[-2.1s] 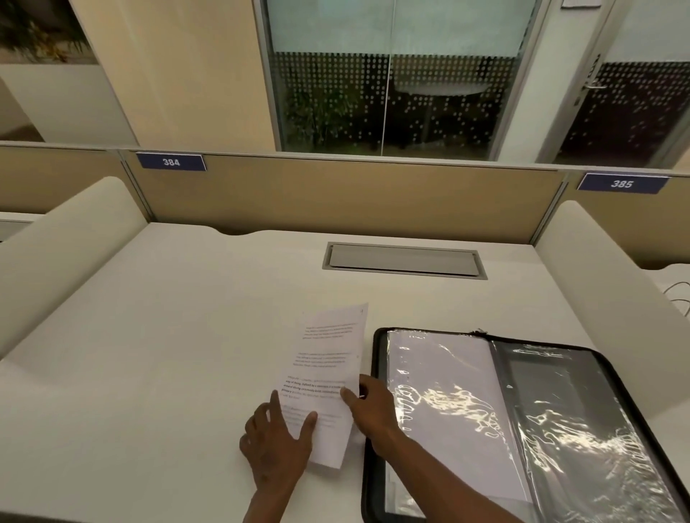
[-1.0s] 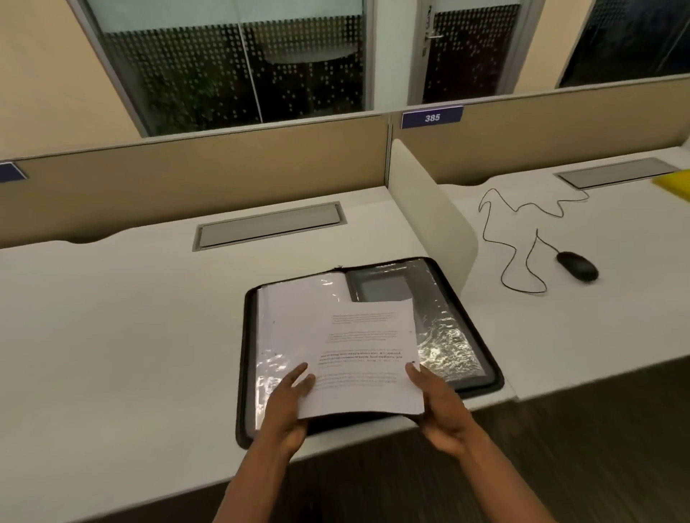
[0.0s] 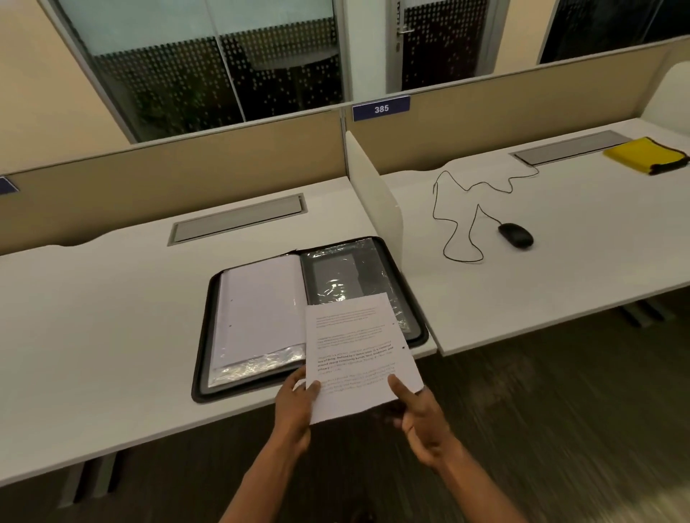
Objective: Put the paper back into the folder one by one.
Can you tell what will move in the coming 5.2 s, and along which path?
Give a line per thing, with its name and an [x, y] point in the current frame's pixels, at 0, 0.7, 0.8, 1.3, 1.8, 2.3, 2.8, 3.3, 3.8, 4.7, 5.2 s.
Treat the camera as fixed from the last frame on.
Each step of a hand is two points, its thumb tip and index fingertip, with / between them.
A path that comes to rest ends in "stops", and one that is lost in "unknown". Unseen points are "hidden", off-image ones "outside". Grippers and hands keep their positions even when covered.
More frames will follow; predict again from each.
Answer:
printed white paper sheet: [358, 355] [375, 325] [387, 322] [410, 345] [419, 400] [425, 408] [423, 400] [423, 399] [415, 399] [403, 389] [393, 390]
left hand: [319, 384]/[308, 368] [332, 345]/[331, 338] [338, 343]/[338, 339] [337, 340]/[335, 352] [340, 338]/[343, 342] [338, 337]/[341, 337] [338, 338]/[342, 338] [326, 342]/[338, 330] [392, 387]/[376, 354] [377, 372]/[372, 339] [372, 375]/[352, 354]
right hand: [385, 380]/[382, 371] [402, 358]/[409, 347] [412, 360]/[419, 348] [449, 382]/[452, 366] [471, 410]/[465, 393] [480, 421]/[471, 406] [480, 418]/[474, 401] [479, 414]/[474, 400] [472, 420]/[467, 409] [382, 369]/[374, 342] [376, 378]/[379, 355]

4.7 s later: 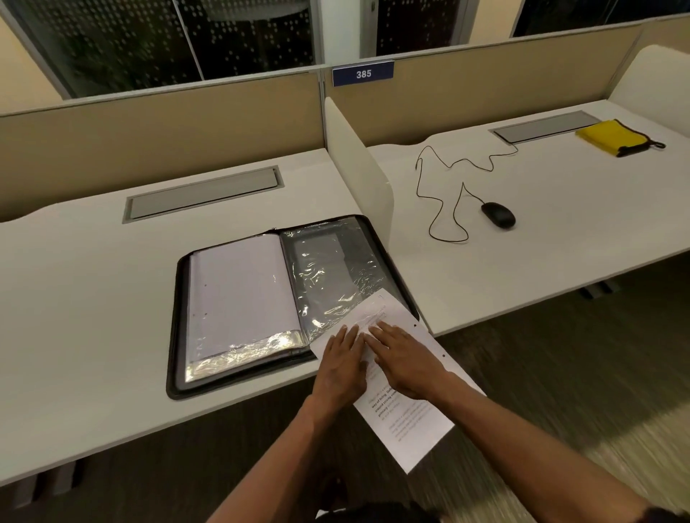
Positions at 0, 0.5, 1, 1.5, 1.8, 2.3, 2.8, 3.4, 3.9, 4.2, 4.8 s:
printed white paper sheet: [397, 375] [386, 377] [387, 378] [381, 376] [380, 376] [376, 375] [360, 373] [366, 377] [363, 378] stops
left hand: [370, 360]/[364, 326] [365, 363]/[342, 341] [364, 364]/[342, 335] [363, 356]/[340, 325] [362, 359]/[338, 325] [360, 349]/[334, 324] [358, 351]/[332, 327] [357, 364]/[329, 338] [361, 352]/[328, 324] [364, 334]/[325, 312] [360, 334]/[330, 307]
right hand: [375, 357]/[365, 328] [368, 365]/[368, 340] [371, 359]/[374, 336] [364, 359]/[371, 337] [364, 356]/[364, 325] [363, 353]/[361, 323] [364, 350]/[362, 320] [364, 347]/[362, 316] [369, 347]/[364, 317] [367, 344]/[363, 316] [364, 348]/[362, 316]

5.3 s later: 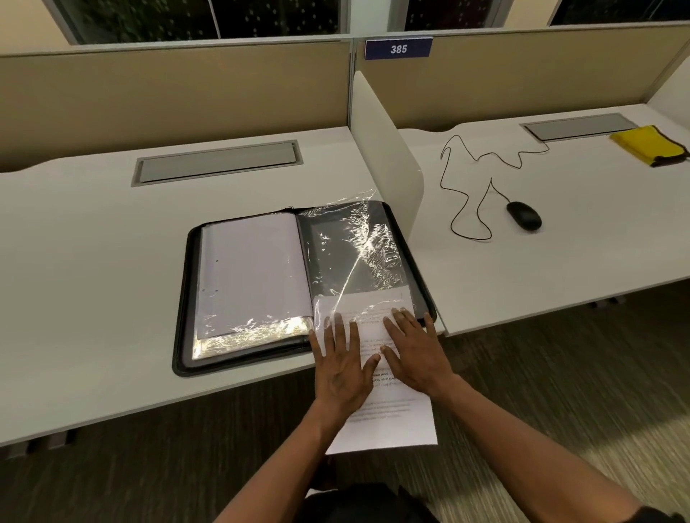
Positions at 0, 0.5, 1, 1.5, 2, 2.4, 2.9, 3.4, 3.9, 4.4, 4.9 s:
printed white paper sheet: [371, 367] [368, 342] [366, 343] [369, 338] [367, 330] [365, 322] [362, 313] [362, 307] [366, 299] [370, 295] [370, 290]
left hand: [376, 353]/[349, 322] [363, 351]/[349, 324] [360, 353]/[349, 326] [359, 353]/[350, 324] [356, 351]/[351, 321] [352, 343]/[347, 313] [348, 341]/[347, 317] [364, 374]/[355, 351] [359, 364]/[352, 346] [370, 316]/[364, 312] [368, 322]/[363, 323]
right hand: [382, 349]/[386, 323] [380, 346]/[385, 314] [376, 348]/[378, 317] [372, 347]/[371, 322] [367, 340]/[368, 320] [364, 341]/[364, 329] [354, 341]/[357, 321] [419, 344]/[440, 333] [414, 347]/[418, 340] [408, 349]/[404, 349] [414, 342]/[414, 351]

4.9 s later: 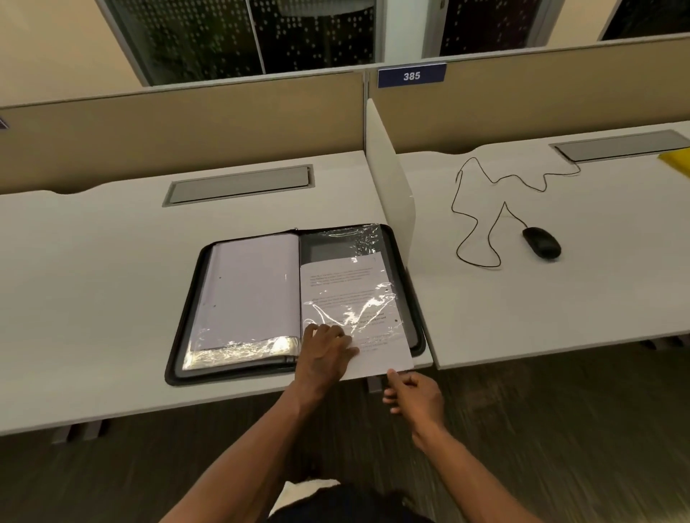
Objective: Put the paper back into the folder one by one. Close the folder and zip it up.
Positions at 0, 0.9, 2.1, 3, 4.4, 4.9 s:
printed white paper sheet: [353, 314] [344, 297] [338, 279] [339, 279] [266, 242] hidden
black zip folder with plastic sleeves: [299, 301] [299, 301] [299, 301] [299, 300] [281, 266] [287, 262]
left hand: [350, 346]/[346, 347] [341, 334]/[341, 338] [342, 334]/[343, 338] [212, 307]/[188, 312] [229, 238]/[237, 225] [276, 250]/[276, 232]
right hand: [393, 372]/[393, 382] [349, 358]/[353, 333] [335, 349]/[347, 342] [384, 309]/[408, 304] [288, 222]/[295, 240] [255, 214]/[300, 236]

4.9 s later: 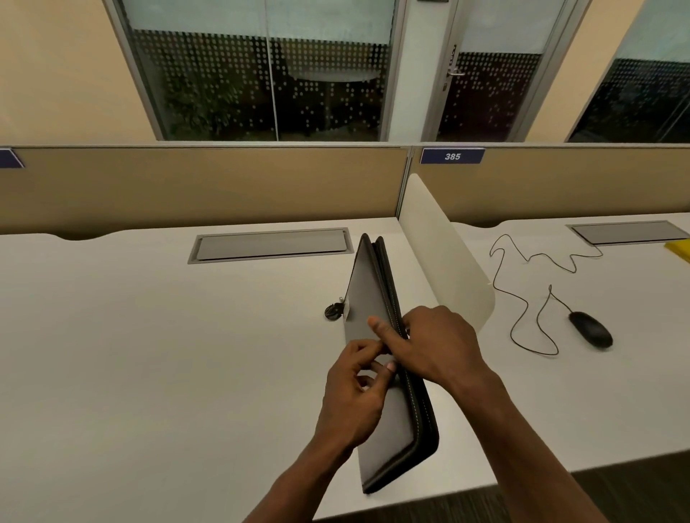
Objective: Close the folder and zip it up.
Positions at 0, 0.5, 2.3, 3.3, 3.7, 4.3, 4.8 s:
black zip folder with plastic sleeves: [386, 364] [398, 360] hidden [373, 295] stops
right hand: [371, 316]/[405, 337] [396, 313]/[427, 330] unknown

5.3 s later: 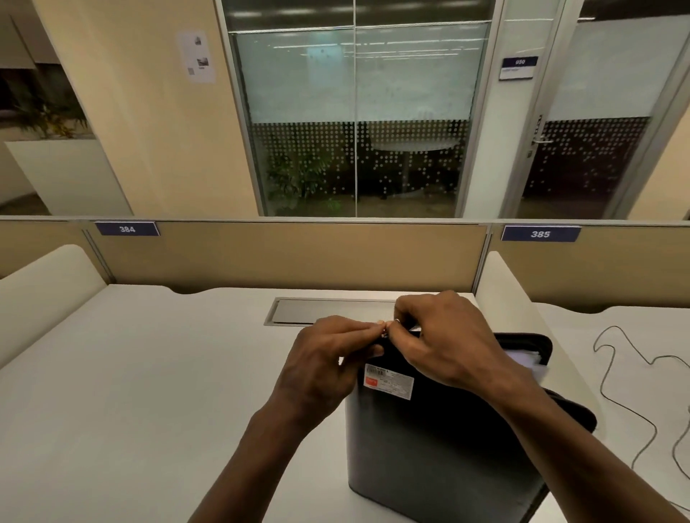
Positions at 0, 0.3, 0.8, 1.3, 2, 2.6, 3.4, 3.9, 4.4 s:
black zip folder with plastic sleeves: [453, 426] [442, 414] [434, 415] [424, 404] [421, 402] [415, 405] [414, 408] [375, 385] [366, 389]
left hand: [373, 343]/[380, 322] [391, 351]/[394, 334] [411, 354]/[409, 339] [415, 354]/[419, 330] [468, 360]/[475, 331] [469, 354]/[475, 334] [509, 368]/[524, 348] unknown
right hand: [390, 315]/[406, 325] [414, 332]/[428, 340] [440, 325]/[449, 330] [496, 309]/[497, 318] [530, 329]/[520, 337] [498, 405]/[494, 416] [486, 459]/[497, 482] [511, 441]/[507, 448] [503, 389]/[501, 399]

